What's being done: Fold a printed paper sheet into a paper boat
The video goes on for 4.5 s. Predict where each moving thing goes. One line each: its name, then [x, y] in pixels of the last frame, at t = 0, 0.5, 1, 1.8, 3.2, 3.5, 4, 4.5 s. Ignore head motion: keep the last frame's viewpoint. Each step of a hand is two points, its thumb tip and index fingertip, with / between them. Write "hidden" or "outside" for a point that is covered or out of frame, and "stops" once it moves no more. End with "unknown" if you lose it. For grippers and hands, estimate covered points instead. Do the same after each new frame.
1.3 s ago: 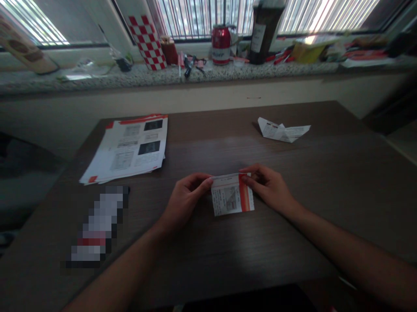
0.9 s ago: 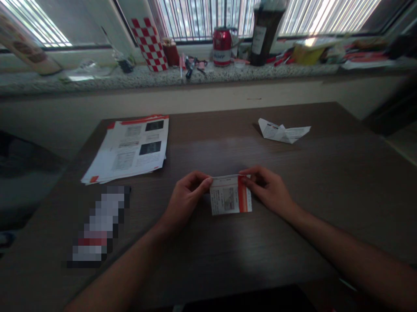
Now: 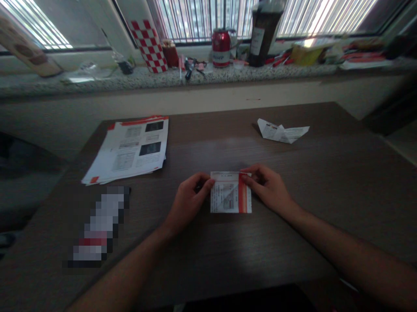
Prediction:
left hand: [214, 180]/[214, 186] [216, 182]/[217, 186] [214, 182]/[214, 184] [230, 216]/[238, 193] [228, 214]/[237, 197] [225, 203]/[224, 183] [225, 199]/[225, 183] [226, 205]/[226, 189]
right hand: [243, 177]/[242, 174] [244, 175]/[244, 173] [242, 178]/[241, 175] [243, 176]/[241, 172] [232, 189]/[226, 166] [231, 190]/[226, 166] [231, 191]/[223, 170] [232, 188]/[226, 166]

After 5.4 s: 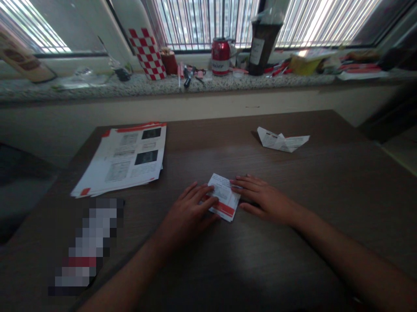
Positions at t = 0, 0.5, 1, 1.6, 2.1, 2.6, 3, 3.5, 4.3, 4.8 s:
folded printed paper sheet: [223, 196] [223, 196] [224, 197] [226, 202] [227, 201] [228, 202] [227, 202] [225, 207] [225, 212] [224, 209]
left hand: [214, 215]/[218, 202] [214, 213]/[217, 203] [212, 209]/[215, 204] [213, 206]/[214, 201] [210, 199]/[211, 197] [210, 198]/[208, 199] [209, 197]/[216, 190] [217, 201]/[217, 192] [218, 205]/[219, 195] [213, 195]/[216, 190]
right hand: [241, 208]/[229, 191] [239, 207]/[230, 191] [239, 199]/[232, 193] [237, 199]/[238, 200] [237, 192]/[239, 196] [238, 192]/[237, 192] [237, 191]/[228, 182] [234, 195]/[230, 193] [234, 200]/[233, 190] [236, 197]/[239, 188]

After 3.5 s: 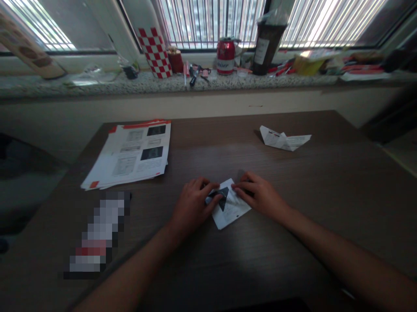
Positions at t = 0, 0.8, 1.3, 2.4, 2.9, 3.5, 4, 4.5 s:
left hand: [219, 196]/[220, 188] [220, 200]/[222, 191] [216, 190]/[219, 185] [214, 187]/[216, 186] [212, 185]/[211, 187] [211, 185]/[213, 188] [213, 186]/[214, 188] [216, 188]/[216, 187]
right hand: [236, 190]/[232, 189] [236, 196]/[235, 186] [238, 192]/[242, 183] [241, 186]/[240, 192] stops

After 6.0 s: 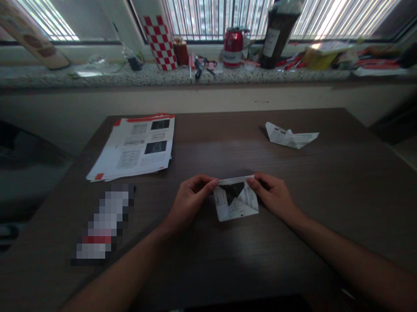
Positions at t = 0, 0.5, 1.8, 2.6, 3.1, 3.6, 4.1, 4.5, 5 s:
left hand: [218, 182]/[218, 184] [221, 186]/[221, 183] [217, 182]/[215, 184] [216, 184]/[216, 183] [236, 212]/[239, 189] stops
right hand: [248, 179]/[247, 186] [246, 181]/[243, 186] [248, 179]/[246, 186] [245, 179]/[243, 186] [247, 176]/[247, 181] [246, 177]/[243, 172] [246, 177]/[243, 173] stops

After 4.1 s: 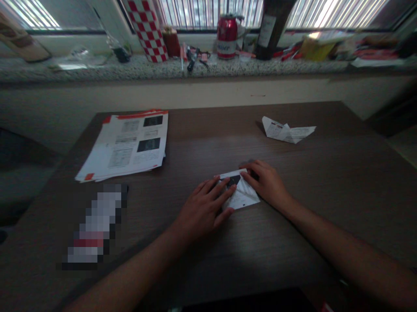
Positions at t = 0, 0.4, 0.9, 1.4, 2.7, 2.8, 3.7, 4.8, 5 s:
left hand: [233, 209]/[236, 188] [232, 209]/[237, 188] [232, 210]/[237, 187] [231, 210]/[237, 185] [233, 212]/[241, 188] [233, 213]/[241, 188] [240, 216]/[247, 193] [238, 212]/[242, 189] [240, 215]/[241, 193]
right hand: [243, 173]/[240, 170] [243, 172]/[242, 171] [243, 171]/[242, 171] [244, 170]/[243, 172] [244, 170]/[242, 171] [244, 170]/[242, 171] [244, 170]/[241, 166] [255, 211]/[246, 188] [258, 196]/[251, 180]

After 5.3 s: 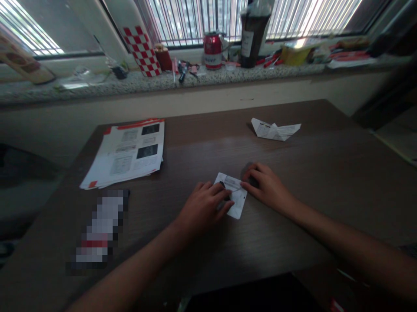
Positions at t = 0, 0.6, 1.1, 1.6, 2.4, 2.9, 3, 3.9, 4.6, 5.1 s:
folded printed paper sheet: [228, 194] [228, 197] [225, 193] [225, 197] [225, 197] [226, 199] [227, 200] [221, 196] stops
left hand: [232, 203]/[233, 194] [225, 183]/[224, 178] [220, 182]/[216, 179] [219, 188]/[215, 184] [219, 189]/[216, 184] [220, 188]/[218, 185] [221, 188]/[219, 185] [213, 184]/[214, 181] stops
right hand: [243, 183]/[244, 181] [241, 183]/[244, 181] [240, 178]/[239, 174] [238, 185]/[236, 181] [241, 180]/[240, 185] [238, 182]/[238, 185] [239, 180]/[241, 187] [234, 198]/[223, 183] [234, 199]/[222, 184] [233, 205]/[221, 185]

